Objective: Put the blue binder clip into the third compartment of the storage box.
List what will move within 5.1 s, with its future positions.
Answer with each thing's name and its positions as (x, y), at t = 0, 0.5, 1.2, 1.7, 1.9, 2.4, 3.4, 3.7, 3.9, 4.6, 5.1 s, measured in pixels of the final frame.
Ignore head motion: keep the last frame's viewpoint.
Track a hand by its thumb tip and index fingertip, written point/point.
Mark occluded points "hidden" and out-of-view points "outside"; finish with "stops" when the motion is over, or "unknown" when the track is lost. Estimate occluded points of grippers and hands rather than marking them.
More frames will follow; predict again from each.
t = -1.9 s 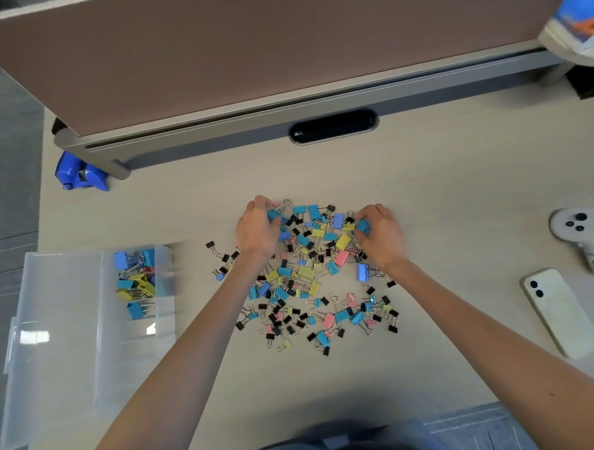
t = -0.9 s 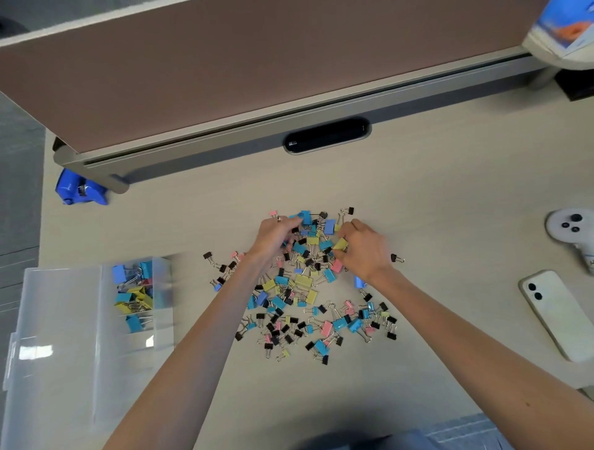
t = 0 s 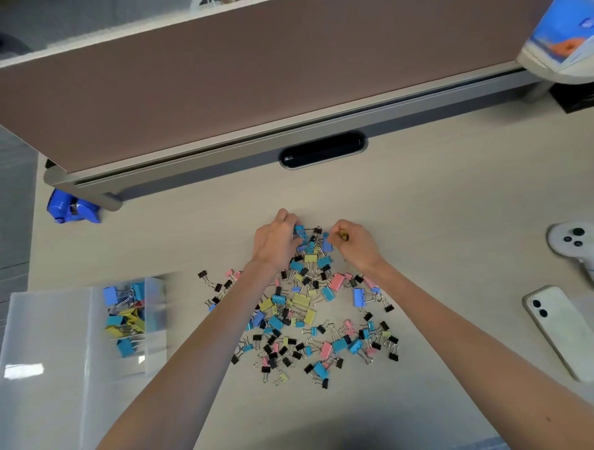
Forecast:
large teal binder clip: hidden hidden (268, 291) (270, 296) (275, 302) hidden hidden hidden hidden hidden hidden
large teal binder clip: (300, 231) (284, 230) (296, 274) (288, 282) (289, 292) (317, 305) hidden hidden hidden hidden hidden
large yellow binder clip: (344, 237) hidden hidden hidden hidden (385, 297) (385, 289) (339, 292) (298, 297) (200, 312) (132, 323)
large blue binder clip: (328, 245) (327, 239) (329, 251) (338, 273) (344, 279) (380, 294) (396, 297) (347, 298) (304, 304) (147, 341) (121, 336)
large blue binder clip: (358, 297) (358, 297) (358, 297) (358, 297) (358, 297) (358, 297) (325, 281) (278, 291) (241, 306) (105, 355) (119, 345)
left hand: (301, 235)/(298, 218) (284, 236)/(282, 216) (287, 282)/(305, 264) (282, 290)/(304, 273) (299, 285)/(305, 287) (328, 290)/(329, 287) (331, 289)/(324, 274) (281, 303)/(279, 288) (241, 315)/(242, 302) (99, 368)/(95, 353) (106, 354)/(109, 332)
right hand: (331, 234)/(330, 238) (333, 244)/(327, 228) (325, 258)/(331, 234) (344, 272)/(333, 269) (354, 280)/(336, 264) (370, 281)/(368, 289) (370, 286)/(375, 288) (324, 290)/(330, 301) (286, 298)/(293, 310) (146, 326)/(153, 336) (126, 333)/(133, 317)

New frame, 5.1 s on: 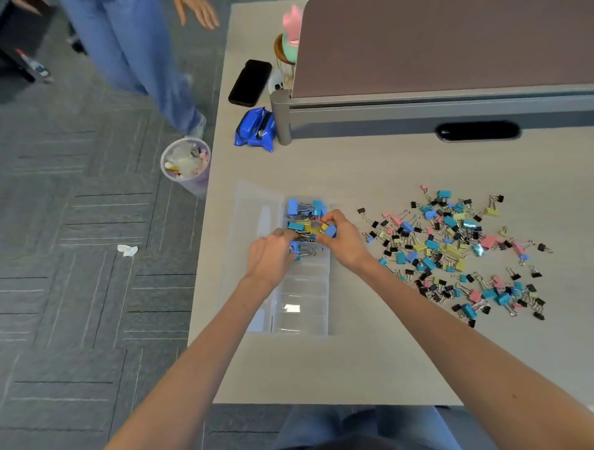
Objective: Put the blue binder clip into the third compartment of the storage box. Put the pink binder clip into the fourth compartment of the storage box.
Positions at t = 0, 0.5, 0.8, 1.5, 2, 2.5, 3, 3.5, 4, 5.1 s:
large teal binder clip: hidden (274, 250) (280, 247) (320, 251) (320, 254) (320, 254) (320, 254) (320, 254) (320, 254) hidden
large yellow binder clip: (324, 227) (310, 237) (313, 241) (317, 234) (317, 234) (317, 234) hidden hidden hidden hidden
large blue binder clip: (330, 230) (320, 242) (314, 249) hidden hidden hidden hidden hidden hidden hidden
left hand: (293, 249)/(294, 234) (261, 227)/(269, 220) (266, 234)/(273, 220) (310, 246)/(309, 241) (311, 244)/(306, 250) (284, 239)/(285, 229) (277, 213)/(277, 237) (304, 227)/(304, 234) (317, 232)/(313, 225) (469, 251)/(453, 239)
right hand: (318, 234)/(323, 224) (306, 246)/(308, 234) (310, 252)/(310, 238) (350, 244)/(346, 225) (355, 230)/(361, 229) (349, 232)/(346, 221) (309, 227)/(308, 217) (356, 226)/(350, 221) (368, 238)/(360, 234) (515, 258)/(506, 251)

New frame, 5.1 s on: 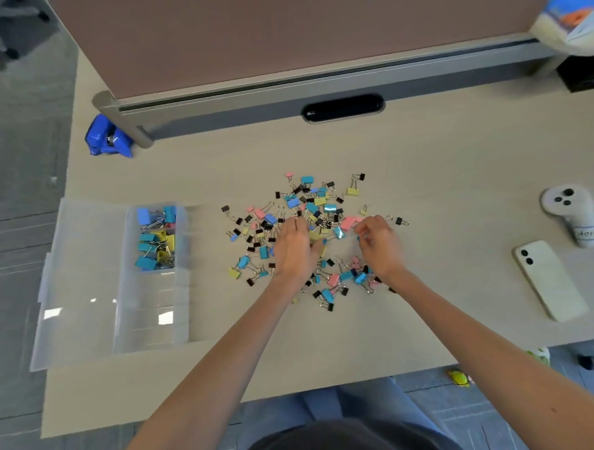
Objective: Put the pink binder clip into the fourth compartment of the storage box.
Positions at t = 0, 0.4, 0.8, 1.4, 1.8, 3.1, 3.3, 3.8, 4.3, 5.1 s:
large pink binder clip: (348, 223) (347, 223) (354, 222) (359, 229) (363, 234) (332, 237) (329, 239) (308, 226) (281, 234) (165, 239)
large yellow binder clip: hidden hidden hidden (318, 236) (320, 232) (290, 249) (288, 248) (266, 240) (236, 246) (136, 244)
left hand: (321, 237)/(307, 227) (318, 235)/(307, 220) (295, 238)/(301, 225) (291, 242)/(302, 237) (320, 242)/(316, 227) (311, 252)/(310, 248) (307, 248)/(308, 251) (281, 238)/(285, 236) (253, 245)/(255, 245) (128, 232)/(135, 229)
right hand: (366, 237)/(358, 231) (350, 229)/(349, 217) (355, 229)/(350, 211) (347, 213)/(343, 221) (363, 220)/(358, 230) (325, 255)/(319, 235) (321, 255)/(318, 236) (328, 255)/(324, 232) (283, 239)/(279, 228) (166, 234)/(168, 230)

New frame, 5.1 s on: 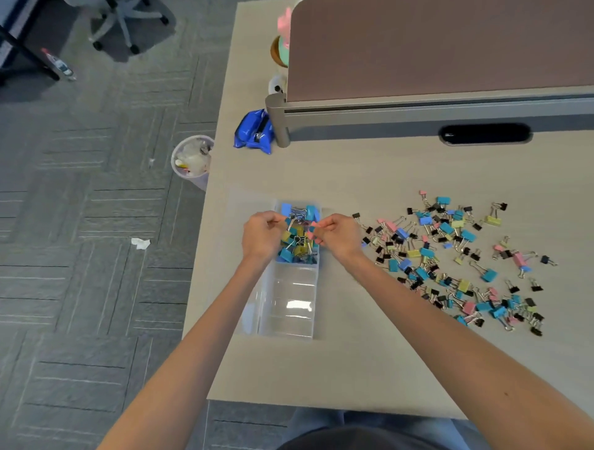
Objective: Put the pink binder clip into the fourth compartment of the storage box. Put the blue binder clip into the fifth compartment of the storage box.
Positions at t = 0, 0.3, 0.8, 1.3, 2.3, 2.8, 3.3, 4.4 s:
large yellow binder clip: (286, 237) hidden hidden hidden (293, 216) stops
pink binder clip: (391, 225) (391, 225) (391, 225) (391, 225) (391, 225) (396, 221) (402, 216) hidden
left hand: (282, 224)/(287, 222) (280, 218)/(284, 219) (299, 211)/(304, 212) (314, 216)/(318, 214) (375, 285)/(363, 257) (360, 282)/(358, 260) (366, 264)/(375, 263) (366, 248)/(377, 262)
right hand: (315, 232)/(318, 229) (308, 231)/(311, 229) (327, 225)/(325, 221) (344, 227)/(340, 224) (419, 236)/(388, 218) (410, 238)/(382, 222) (402, 236)/(396, 219) (405, 255)/(423, 246)

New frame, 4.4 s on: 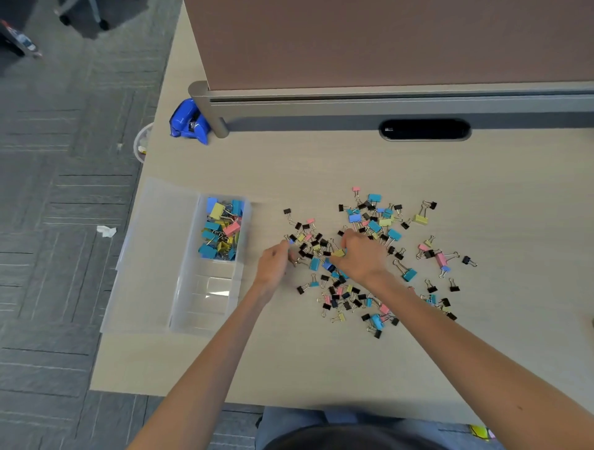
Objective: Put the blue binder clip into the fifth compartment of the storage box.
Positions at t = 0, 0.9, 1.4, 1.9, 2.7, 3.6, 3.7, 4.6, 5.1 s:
teal binder clip: (315, 264) (315, 264) (314, 253) (294, 255) (277, 279) hidden hidden (308, 253) (217, 258)
yellow binder clip: (339, 253) (349, 255) hidden hidden hidden hidden (391, 266) (351, 260) (268, 258)
left hand: (287, 245)/(295, 259) (313, 270)/(312, 251) (312, 256)/(309, 250) (291, 255)/(304, 251) (287, 267)/(293, 262) (346, 272)/(344, 263) (348, 274)/(343, 261) (311, 256)/(303, 243) (225, 261)/(218, 249)
right hand: (327, 252)/(347, 244) (345, 249)/(340, 252) (342, 247)/(333, 247) (316, 264)/(333, 249) (320, 259)/(332, 250) (373, 257)/(376, 260) (375, 258)/(379, 261) (336, 255)/(339, 256) (249, 256)/(254, 250)

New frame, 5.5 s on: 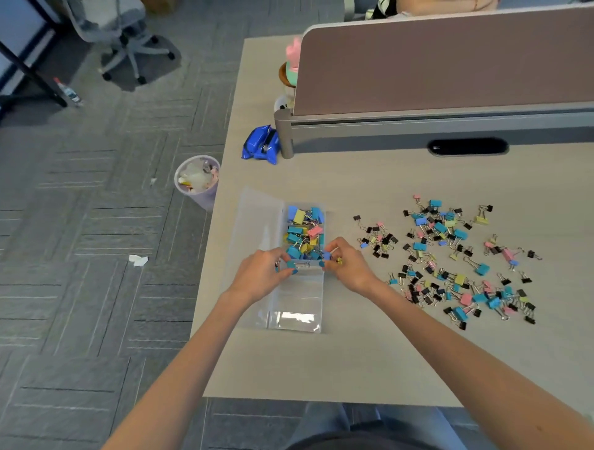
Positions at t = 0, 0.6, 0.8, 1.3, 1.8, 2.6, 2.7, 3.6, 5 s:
blue binder clip: (326, 255) (314, 266) (313, 266) (312, 265) (310, 265) hidden hidden hidden hidden
yellow binder clip: (339, 261) (324, 263) (319, 264) (307, 266) (301, 269) hidden hidden hidden (296, 265)
left hand: (293, 266)/(289, 257) (286, 260)/(278, 261) (276, 248)/(273, 268) (276, 265)/(284, 257) (277, 266)/(280, 256) (275, 249)/(277, 256) (274, 248)/(277, 255) (282, 253)/(283, 248) (367, 264)/(367, 263)
right hand: (324, 261)/(326, 253) (311, 269)/(316, 259) (308, 265)/(313, 260) (305, 269)/(302, 262) (318, 266)/(306, 257) (327, 262)/(310, 251) (326, 261)/(311, 252) (317, 263)/(311, 260) (393, 267)/(391, 261)

